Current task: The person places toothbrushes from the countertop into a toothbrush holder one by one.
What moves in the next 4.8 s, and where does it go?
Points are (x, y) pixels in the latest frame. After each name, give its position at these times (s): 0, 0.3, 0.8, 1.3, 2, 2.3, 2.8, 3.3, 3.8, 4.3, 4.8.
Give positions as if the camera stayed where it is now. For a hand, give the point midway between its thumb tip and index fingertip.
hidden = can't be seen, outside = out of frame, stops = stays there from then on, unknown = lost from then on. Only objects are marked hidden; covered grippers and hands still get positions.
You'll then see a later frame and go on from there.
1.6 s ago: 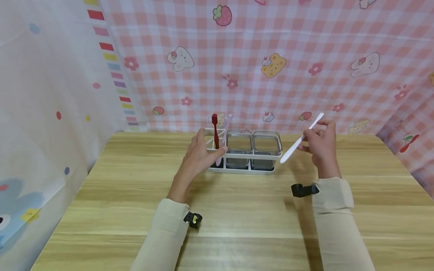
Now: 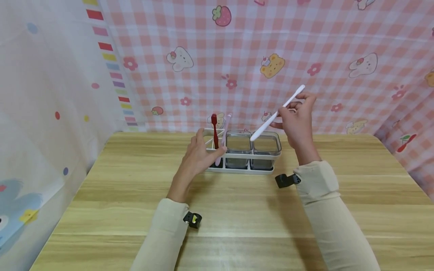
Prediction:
white toothbrush: (277, 113) (271, 113) (259, 113) (248, 115) (241, 118) (238, 119) (235, 121) (232, 123) (230, 125) (229, 129) (226, 133)
right hand: (283, 102) (277, 103) (264, 104) (254, 106) (245, 108) (243, 109) (238, 111) (235, 113) (232, 116) (231, 119) (228, 122)

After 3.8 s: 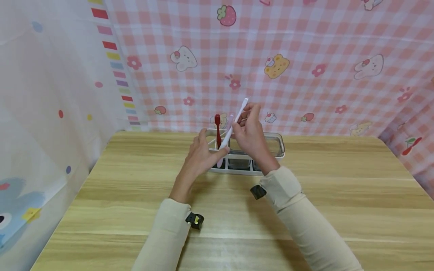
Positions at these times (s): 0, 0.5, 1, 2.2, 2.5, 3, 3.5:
white toothbrush: (233, 126) (232, 129) (229, 133) (227, 138) stops
right hand: (236, 116) (235, 119) (232, 123) (228, 130) (228, 133) stops

